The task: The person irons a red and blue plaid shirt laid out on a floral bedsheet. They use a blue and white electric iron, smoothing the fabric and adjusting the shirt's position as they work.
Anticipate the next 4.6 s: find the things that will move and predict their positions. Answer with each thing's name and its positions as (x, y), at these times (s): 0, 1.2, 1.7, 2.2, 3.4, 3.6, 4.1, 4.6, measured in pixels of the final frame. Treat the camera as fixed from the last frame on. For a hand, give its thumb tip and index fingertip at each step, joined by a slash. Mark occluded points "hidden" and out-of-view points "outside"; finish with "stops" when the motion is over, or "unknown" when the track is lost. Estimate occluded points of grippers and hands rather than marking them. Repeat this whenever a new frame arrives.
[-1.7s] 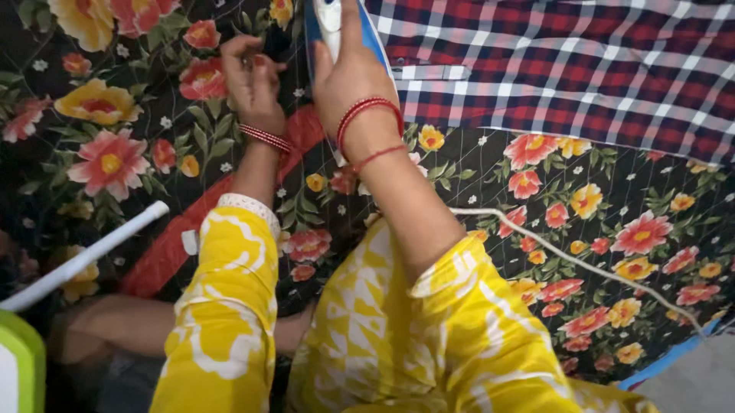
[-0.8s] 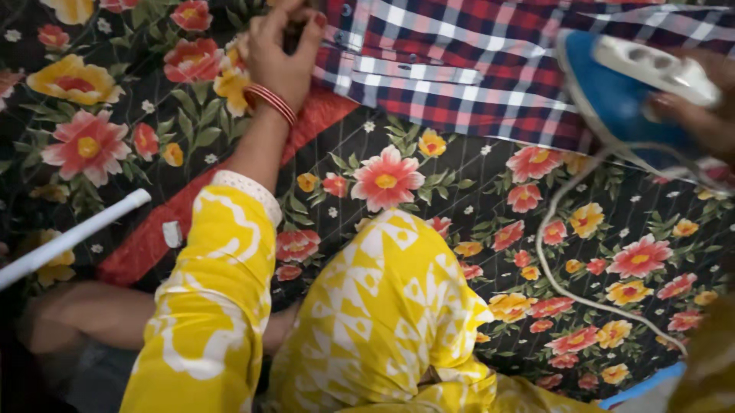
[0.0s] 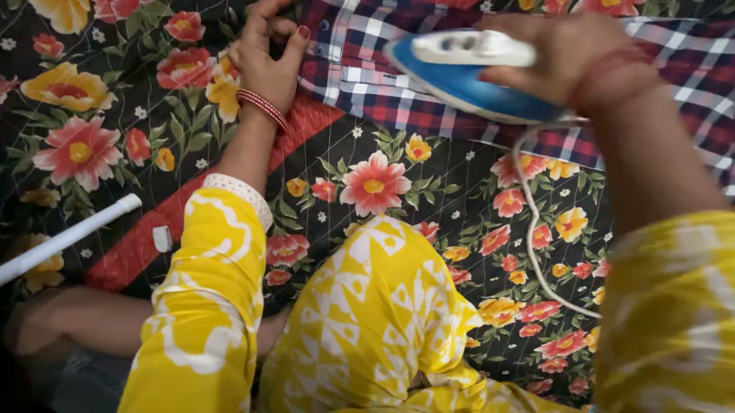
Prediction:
blue and white electric iron: (482, 75) (434, 45) (586, 147) (412, 129) (440, 124) (441, 122) (519, 147) (434, 53)
red and blue plaid shirt: (551, 128) (625, 88) (595, 59) (576, 90) (584, 94) (565, 79) (575, 69) (563, 81)
left hand: (304, 32)/(288, 4) (301, 36)/(305, 18) (315, 60)/(302, 36) (301, 76)/(281, 56) (298, 71)/(285, 52) (300, 72)/(288, 46) (296, 73)/(282, 42) (293, 70)/(281, 43)
right hand: (494, 81)/(497, 25) (439, 44)/outside (595, 157)/(622, 117) (425, 138)/(428, 86) (443, 140)/(451, 85) (442, 142)/(452, 88) (522, 154)/(546, 99) (448, 24)/outside

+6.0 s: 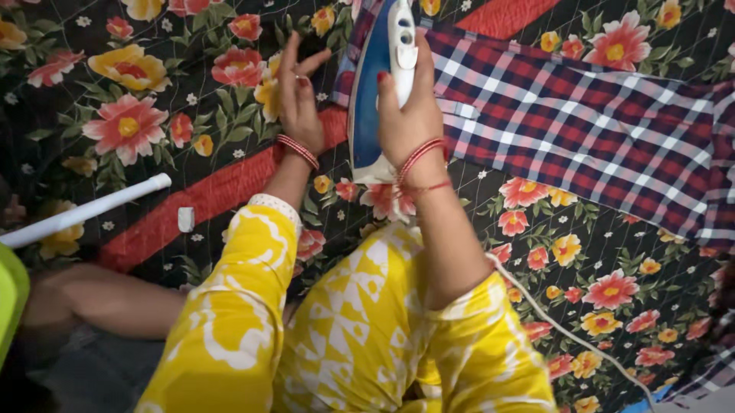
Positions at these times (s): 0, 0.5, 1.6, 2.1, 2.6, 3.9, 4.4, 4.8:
blue and white electric iron: (381, 86) (372, 72) (444, 76) (514, 86) (598, 137) (525, 178) (593, 171) (580, 162)
left hand: (301, 80)/(294, 35) (269, 64)/(266, 28) (359, 100)/(369, 61) (358, 98)/(374, 75) (363, 100)/(378, 77) (363, 97)/(379, 72) stops
right hand: (393, 60)/(433, 18) (370, 58)/(408, 10) (451, 43)/(483, 14) (523, 60)/(537, 61) (605, 114)/(633, 101) (523, 192)/(541, 142) (599, 173)/(650, 156) (591, 160)/(626, 148)

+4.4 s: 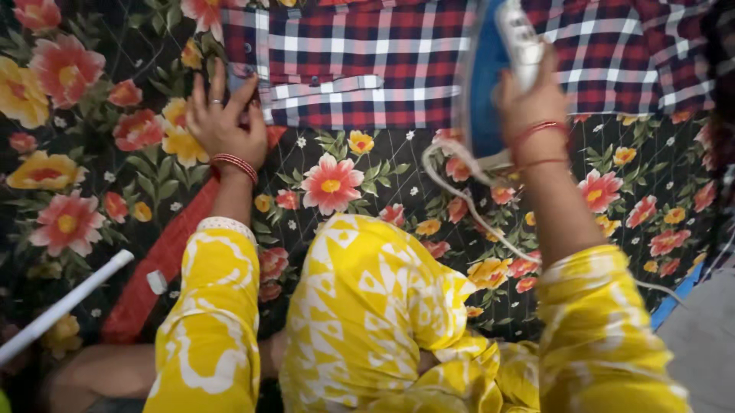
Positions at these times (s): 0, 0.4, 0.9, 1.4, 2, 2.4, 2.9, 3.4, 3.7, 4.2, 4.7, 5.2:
blue and white electric iron: (500, 75) (483, 73) (519, 76) (462, 84) (531, 106) (491, 40) (515, 62) (538, 56) (595, 64) (613, 63) (566, 73) (563, 36)
left hand: (253, 106)/(254, 78) (254, 105)/(254, 74) (254, 109)/(253, 82) (256, 112)/(254, 85) (409, 72)/(372, 20) (411, 70)/(378, 16) (408, 75)/(376, 18) (404, 78)/(375, 23) (406, 76)/(375, 20) (405, 76)/(376, 18) (407, 77)/(379, 18) (409, 81)/(379, 22)
right hand: (505, 74)/(545, 35) (490, 66)/(520, 38) (522, 77)/(565, 45) (466, 85)/(472, 41) (538, 111)/(556, 65) (491, 31)/outside (515, 62)/(543, 12) (542, 28)/(574, 5) (602, 52)/(644, 18) (641, 68)/(668, 37) (591, 67)/(608, 40) (592, 31)/outside

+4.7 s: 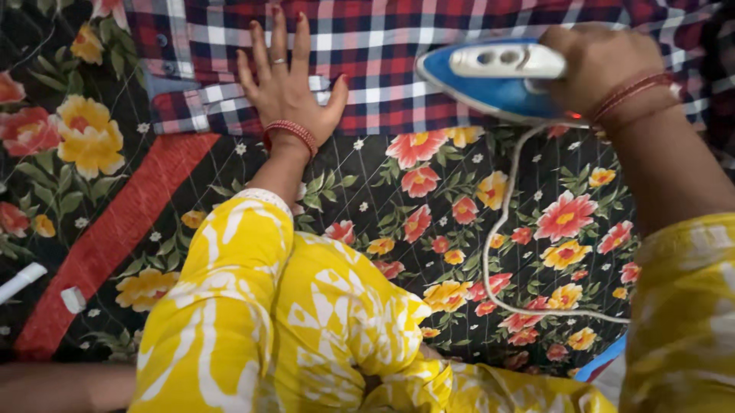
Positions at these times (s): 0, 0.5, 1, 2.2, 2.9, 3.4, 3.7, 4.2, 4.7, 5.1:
blue and white electric iron: (505, 80) (504, 40) (479, 113) (556, 33) (556, 35) (570, 77) (549, 11) (608, 104) (587, 37) (597, 57)
left hand: (339, 80)/(298, 14) (341, 84)/(299, 19) (340, 86)/(297, 21) (341, 88)/(300, 23) (343, 91)/(304, 30) (342, 92)/(304, 27) (341, 89)/(305, 24) (351, 103)/(306, 45) (467, 160)/(461, 84) (457, 168)/(460, 90)
right hand: (530, 75)/(547, 46) (533, 35)/(561, 0) (516, 113)/(521, 89) (587, 38)/outside (572, 42)/(608, 24) (582, 90)/(617, 75) outside/(606, 1) (615, 119)/(652, 109) (608, 44)/(646, 18) (606, 67)/(643, 48)

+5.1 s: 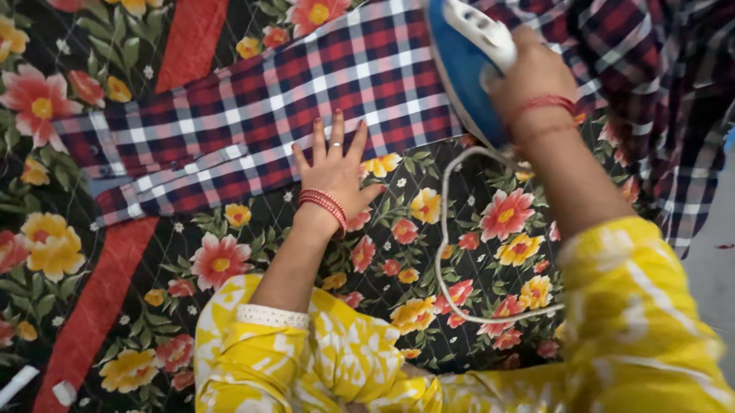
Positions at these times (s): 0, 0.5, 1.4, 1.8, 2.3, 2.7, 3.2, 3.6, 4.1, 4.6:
blue and white electric iron: (477, 63) (456, 40) (451, 63) (432, 125) (409, 68) (402, 95) (402, 131) (378, 59) (403, 111) (459, 79)
left hand: (381, 192)/(362, 122) (382, 187)/(355, 121) (353, 162)/(341, 101) (350, 165)/(341, 107) (353, 165)/(342, 113) (356, 161)/(343, 117) (357, 163)/(342, 120) stops
right hand: (487, 69)/(513, 46) (473, 22)/(499, 0) (465, 10)/(486, 28) (441, 110)/(467, 119) (412, 47)/(440, 49) (406, 82)/(439, 93) (404, 123)/(434, 126) (380, 20)/(414, 29) (407, 110)/(441, 110) (462, 78)/(499, 62)

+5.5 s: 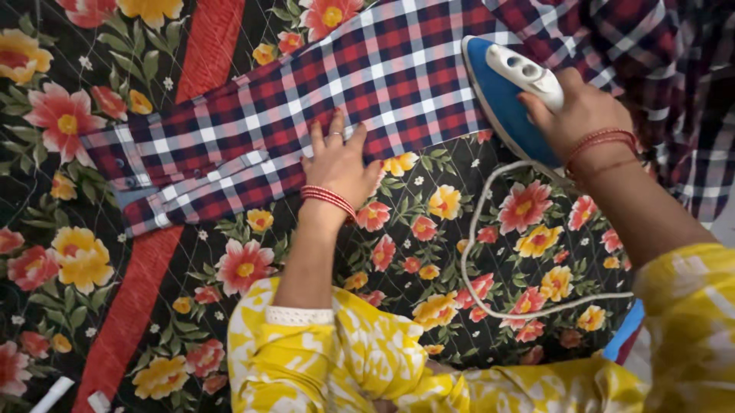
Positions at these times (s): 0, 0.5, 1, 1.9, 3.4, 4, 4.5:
blue and white electric iron: (517, 101) (456, 29) (504, 83) (434, 69) (379, 73) (354, 121) (347, 166)
red and blue plaid shirt: (448, 75) (448, 75) (448, 75) (448, 75) (448, 75) (448, 75) (340, 121)
left hand: (379, 166)/(363, 122) (369, 162)/(363, 126) (378, 161)/(365, 122) (375, 161)/(363, 125) (352, 142)/(331, 91) (108, 197)/(57, 195) (114, 176)/(105, 183)
right hand: (522, 96)/(560, 83) outside (510, 78)/(546, 75) (437, 33)/(468, 36) (380, 31)/(396, 21) (353, 106)/(380, 112) (346, 156)/(375, 154)

